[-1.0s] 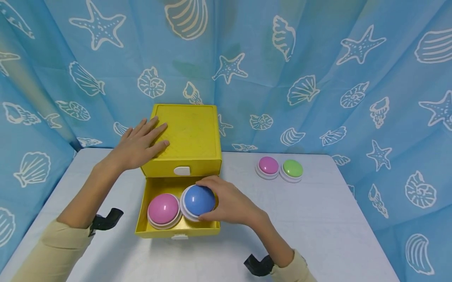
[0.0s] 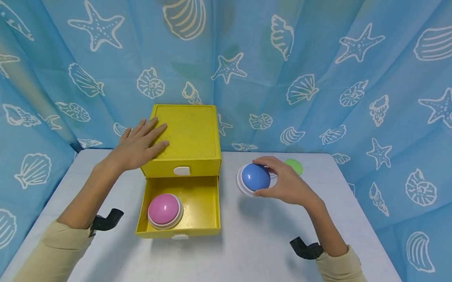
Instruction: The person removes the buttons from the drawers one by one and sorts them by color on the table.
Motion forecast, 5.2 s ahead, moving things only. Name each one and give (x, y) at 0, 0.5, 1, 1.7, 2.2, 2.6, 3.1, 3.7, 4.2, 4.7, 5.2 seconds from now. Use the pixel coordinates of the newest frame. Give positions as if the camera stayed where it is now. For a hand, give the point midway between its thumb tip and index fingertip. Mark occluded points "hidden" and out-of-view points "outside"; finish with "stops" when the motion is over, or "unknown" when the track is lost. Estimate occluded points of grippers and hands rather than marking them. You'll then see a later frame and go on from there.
blue button: (254, 179) (285, 173) (309, 169) (319, 170) stops
right hand: (255, 177) (285, 171) (306, 166) (316, 166) (313, 169) (314, 167) (315, 166) (314, 157) (289, 164) (259, 168) (223, 183)

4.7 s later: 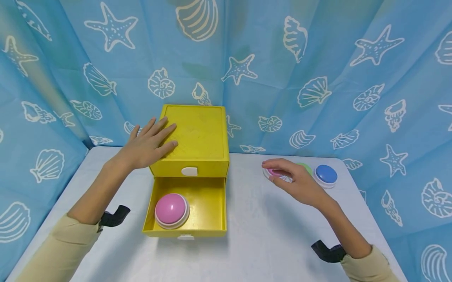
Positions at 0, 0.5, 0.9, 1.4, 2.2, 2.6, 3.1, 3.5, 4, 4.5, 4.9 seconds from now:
pink button: (172, 210) (172, 210) (172, 210) (172, 210) (171, 212) (172, 212) (192, 206) (225, 197) (264, 191) (281, 193) (283, 193)
right hand: (268, 172) (231, 185) (205, 196) (187, 205) (177, 208) (178, 208) (197, 203) (230, 195) (267, 188) (283, 190) (285, 190)

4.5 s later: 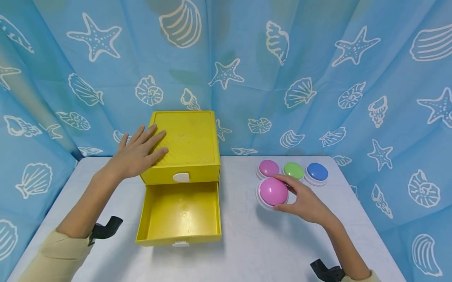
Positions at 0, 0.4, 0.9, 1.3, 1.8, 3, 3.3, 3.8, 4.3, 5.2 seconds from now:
yellow drawer with white handle: (181, 215) (181, 215) (181, 215) (181, 215) (181, 215) (181, 215) (181, 215) (181, 215) (181, 215) (181, 201)
right hand: (274, 190) (278, 189) (275, 189) (273, 189) (273, 188) (241, 199) (223, 217) (197, 246) (193, 246) (192, 218)

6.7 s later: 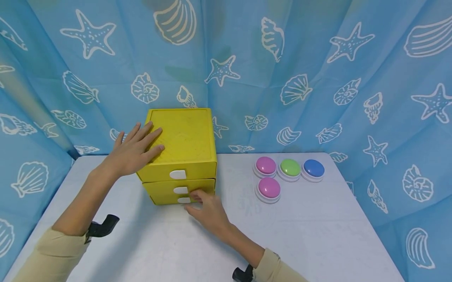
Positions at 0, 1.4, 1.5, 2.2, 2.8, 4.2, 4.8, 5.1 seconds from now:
yellow drawer with white handle: (182, 200) (182, 203) (182, 203) (181, 210) (181, 219) stops
green button: hidden (196, 202) (196, 202) (196, 202) (196, 202) (194, 215) (193, 217) (194, 212)
right hand: (192, 199) (191, 206) (192, 207) (192, 218) (193, 237) (197, 212) (197, 214) (198, 208)

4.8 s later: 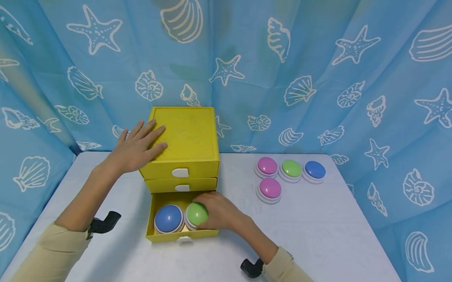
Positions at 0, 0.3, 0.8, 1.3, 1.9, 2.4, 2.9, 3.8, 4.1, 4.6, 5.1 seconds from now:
green button: (196, 215) (198, 210) (215, 204) (258, 195) (293, 188) (297, 191) stops
right hand: (199, 212) (199, 207) (215, 200) (255, 192) (289, 185) (293, 187) (292, 187) (281, 179) (265, 183) (234, 192) (204, 202)

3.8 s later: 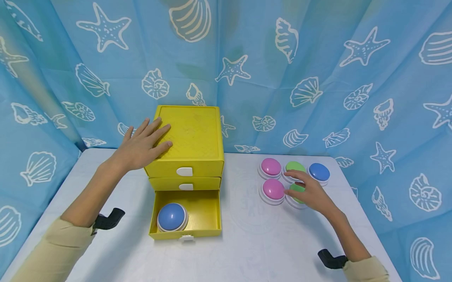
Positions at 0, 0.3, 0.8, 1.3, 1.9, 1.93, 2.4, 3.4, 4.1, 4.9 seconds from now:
blue button: (172, 217) (172, 217) (172, 217) (172, 217) (172, 217) (172, 217) (172, 217) (185, 211) (219, 202) (289, 186)
right hand: (285, 181) (269, 184) (238, 192) (208, 201) (184, 213) (183, 213) (177, 214) (188, 206) (222, 197) (289, 183)

